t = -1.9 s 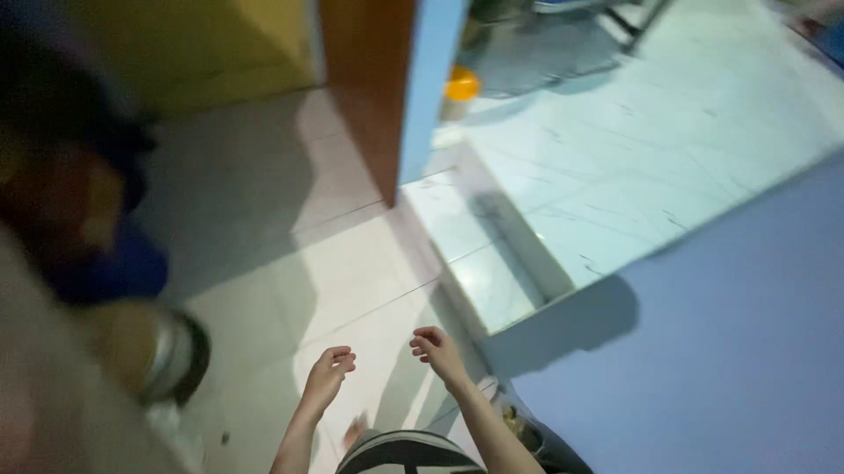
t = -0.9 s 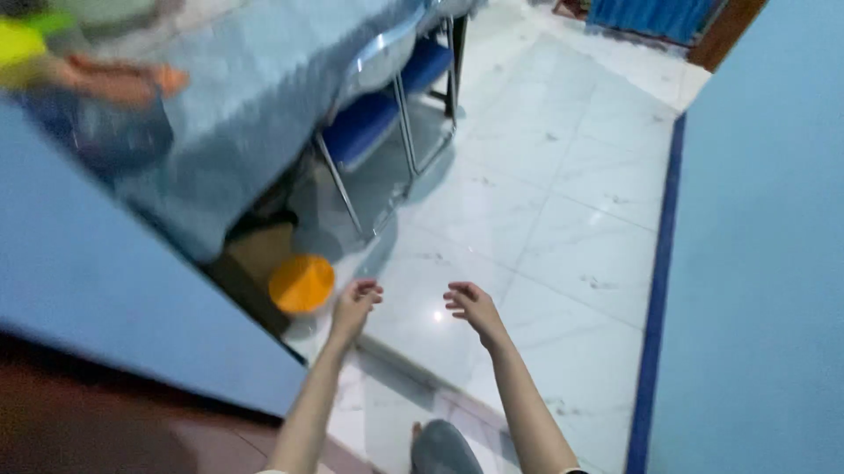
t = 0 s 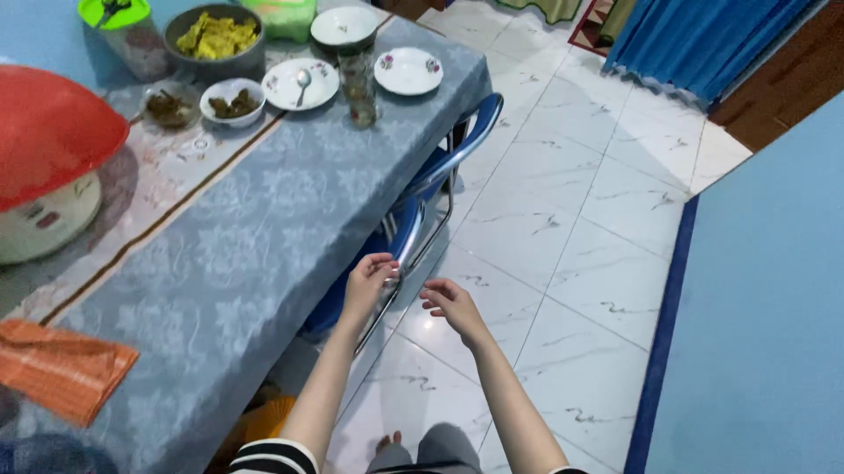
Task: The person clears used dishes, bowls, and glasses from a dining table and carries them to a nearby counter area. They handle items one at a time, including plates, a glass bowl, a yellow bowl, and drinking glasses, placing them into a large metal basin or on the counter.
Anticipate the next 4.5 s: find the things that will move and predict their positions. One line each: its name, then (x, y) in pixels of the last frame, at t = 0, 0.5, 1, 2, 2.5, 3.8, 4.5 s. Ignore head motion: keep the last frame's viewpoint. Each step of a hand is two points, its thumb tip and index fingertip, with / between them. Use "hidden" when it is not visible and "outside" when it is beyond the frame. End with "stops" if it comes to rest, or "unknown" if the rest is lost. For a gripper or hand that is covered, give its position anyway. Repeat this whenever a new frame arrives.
clear glass mug with red print: (361, 108) (361, 108) (361, 108) (361, 111) (340, 129) outside outside
glass mug with yellowish residue: (357, 82) (357, 82) (357, 82) (355, 87) (347, 92) outside outside
left hand: (390, 268)/(391, 258) (419, 153)/(416, 149) (389, 124)/(377, 126) (374, 110)/(387, 118) (360, 126)/(376, 131) outside outside
right hand: (426, 292)/(426, 285) (444, 147)/(442, 144) (409, 93)/(404, 89) (368, 70)/(369, 68) (363, 77)/(370, 91) outside outside

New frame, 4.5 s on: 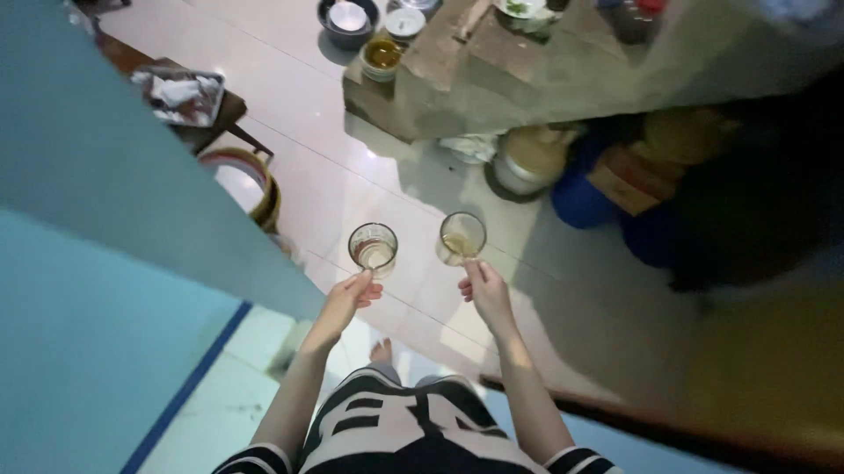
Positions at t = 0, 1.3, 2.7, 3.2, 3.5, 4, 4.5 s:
clear glass mug with red print: (373, 248) outside outside outside outside outside outside
glass mug with yellowish residue: (462, 237) outside outside outside outside stops
left hand: (368, 272)/(377, 275) (289, 16)/(298, 29) outside outside outside/(349, 2) (356, 6)/(352, 5) (357, 8)/(354, 6)
right hand: (469, 261)/(463, 273) outside/(349, 6) outside outside outside/(364, 4) stops

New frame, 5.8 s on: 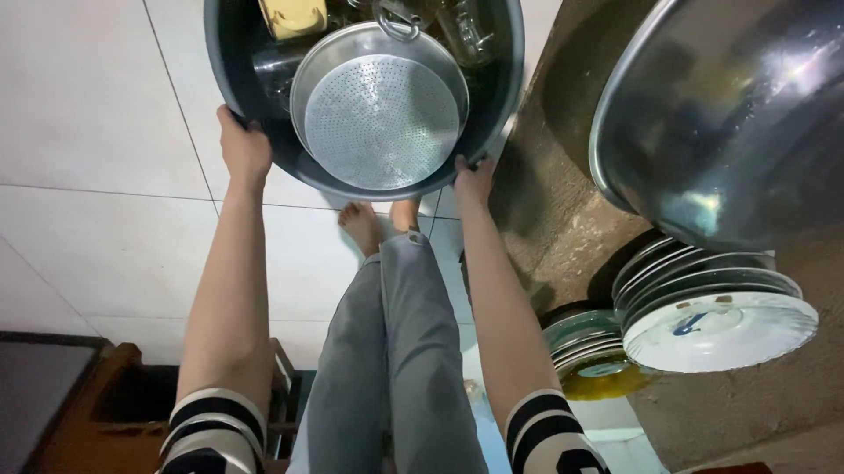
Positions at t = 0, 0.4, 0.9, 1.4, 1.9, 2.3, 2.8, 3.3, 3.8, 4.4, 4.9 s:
glass mug with yellowish residue: (468, 29) (524, 20) hidden hidden hidden hidden hidden hidden hidden hidden hidden
dark gray basin of dishes: (365, 72) (402, 65) (454, 43) outside outside outside hidden hidden hidden hidden hidden
left hand: (251, 121)/(239, 106) (293, 130)/(283, 114) (319, 75)/(310, 48) (343, 159)/(318, 119) outside outside outside outside outside outside outside
right hand: (459, 153)/(478, 151) (511, 135)/(514, 136) (535, 120)/(535, 130) (472, 204)/(479, 195) outside outside outside outside outside outside outside

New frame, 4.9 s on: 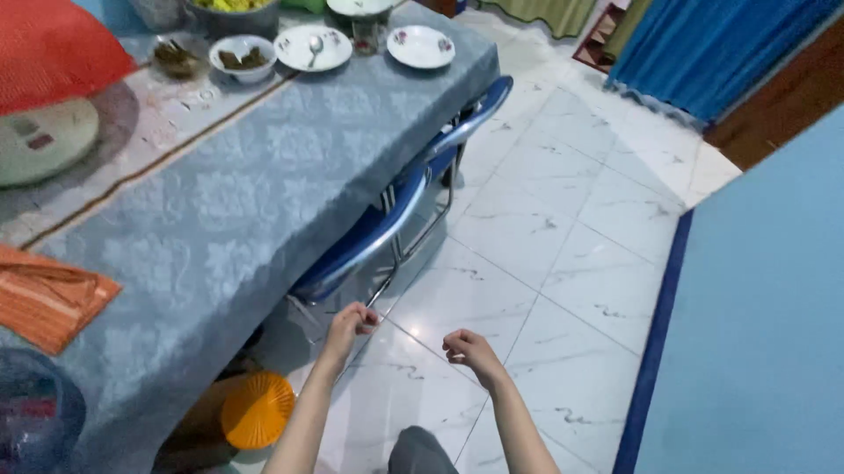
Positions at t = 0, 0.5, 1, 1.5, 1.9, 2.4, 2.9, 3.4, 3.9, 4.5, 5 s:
clear glass mug with red flower print: (368, 36) (368, 36) (368, 36) (368, 36) (368, 36) (371, 41) (347, 78) (264, 159) (212, 174) (198, 191) (198, 191)
left hand: (362, 318)/(366, 318) (339, 198)/(342, 194) (350, 138)/(352, 142) (370, 94)/(370, 97) (366, 86)/(366, 88) (366, 89)/(364, 91) (350, 118)/(348, 121) (279, 177)/(278, 179) (254, 199)/(251, 198) (321, 139)/(322, 142) (401, 89)/(399, 89)
right hand: (445, 340)/(444, 344) (442, 170)/(446, 176) (408, 90)/(409, 91) (388, 47)/(390, 43) (381, 41)/(384, 40) (371, 49)/(374, 62) (361, 79)/(360, 88) (282, 154)/(286, 162) (228, 169)/(237, 177) (325, 88)/(324, 90) (456, 49)/(460, 45)

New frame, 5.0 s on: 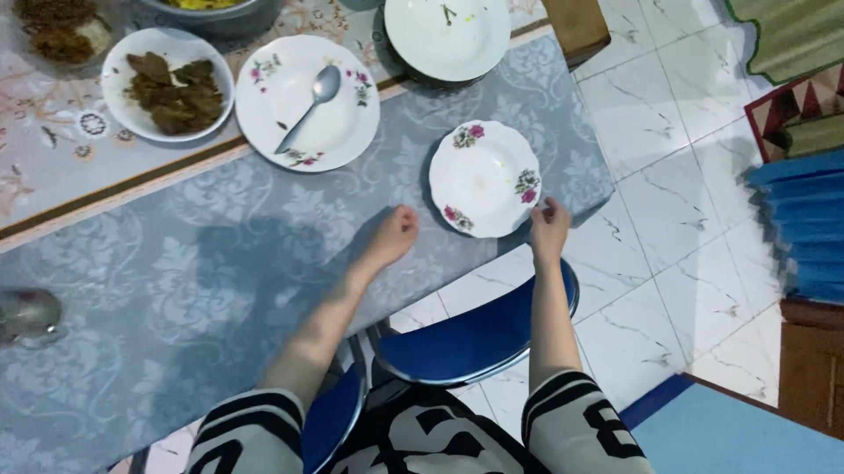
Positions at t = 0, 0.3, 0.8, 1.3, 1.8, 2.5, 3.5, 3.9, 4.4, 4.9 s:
scalloped white floral plate: (485, 179) (484, 178) (415, 205) (236, 277) (205, 276) (195, 281) stops
plain white plate with food scraps: (447, 29) (447, 29) (447, 29) (447, 29) (447, 29) (447, 29) (446, 59) (452, 134) (418, 222) (400, 247)
stack of brownish glass plates: (433, 83) (433, 83) (433, 83) (433, 83) (433, 83) (433, 83) (436, 128) hidden hidden hidden
left hand: (416, 227)/(416, 218) (443, 208)/(428, 187) (368, 251)/(353, 225) (207, 338)/(184, 325) (177, 340)/(155, 325) (380, 123)/(373, 110) (408, 80)/(389, 72) (415, 145)/(393, 128) (384, 242)/(360, 220) (360, 279)/(331, 255)
right hand: (534, 207)/(547, 196) (529, 216)/(524, 196) (473, 235)/(468, 213) (308, 273)/(294, 253) (280, 269)/(268, 250) (484, 92)/(489, 89) (484, 82)/(490, 71) (484, 162)/(490, 145) (456, 235)/(463, 213) (450, 257)/(450, 238)

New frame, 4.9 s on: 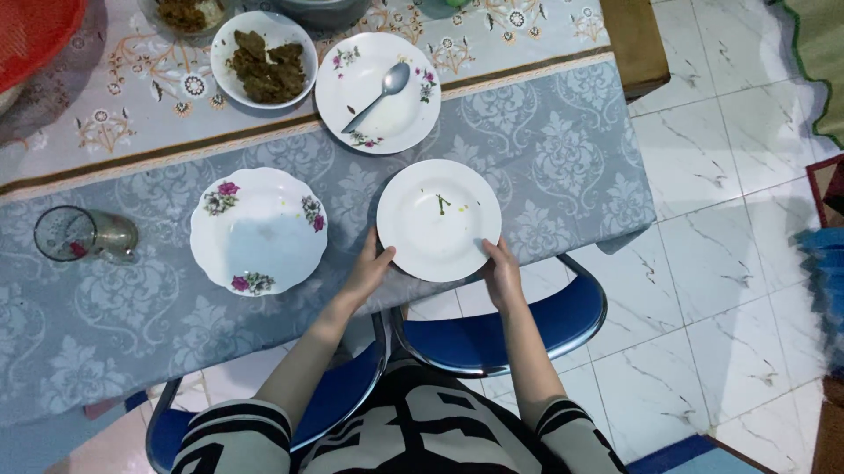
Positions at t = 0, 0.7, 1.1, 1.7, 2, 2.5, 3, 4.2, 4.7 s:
plain white plate with food scraps: (439, 220) (431, 222) (314, 238) (274, 247) (270, 238) (263, 229) stops
clear glass plate: hidden hidden (439, 221) (439, 221) (439, 221) (439, 221) (439, 221) (442, 221) (346, 231)
left hand: (399, 241)/(375, 218) (378, 256)/(375, 247) (260, 288)/(257, 281) (221, 291)/(220, 285) (221, 285)/(219, 281) (220, 253)/(211, 254) (396, 251)/(382, 230) (396, 247)/(390, 234) (301, 261)/(305, 252)
right hand: (484, 240)/(486, 224) (488, 249)/(495, 229) (386, 250)/(388, 229) (339, 253)/(341, 235) (332, 249)/(339, 227) (361, 246)/(366, 231) (494, 231)/(501, 214) (486, 236)/(495, 229) (409, 244)/(412, 229)

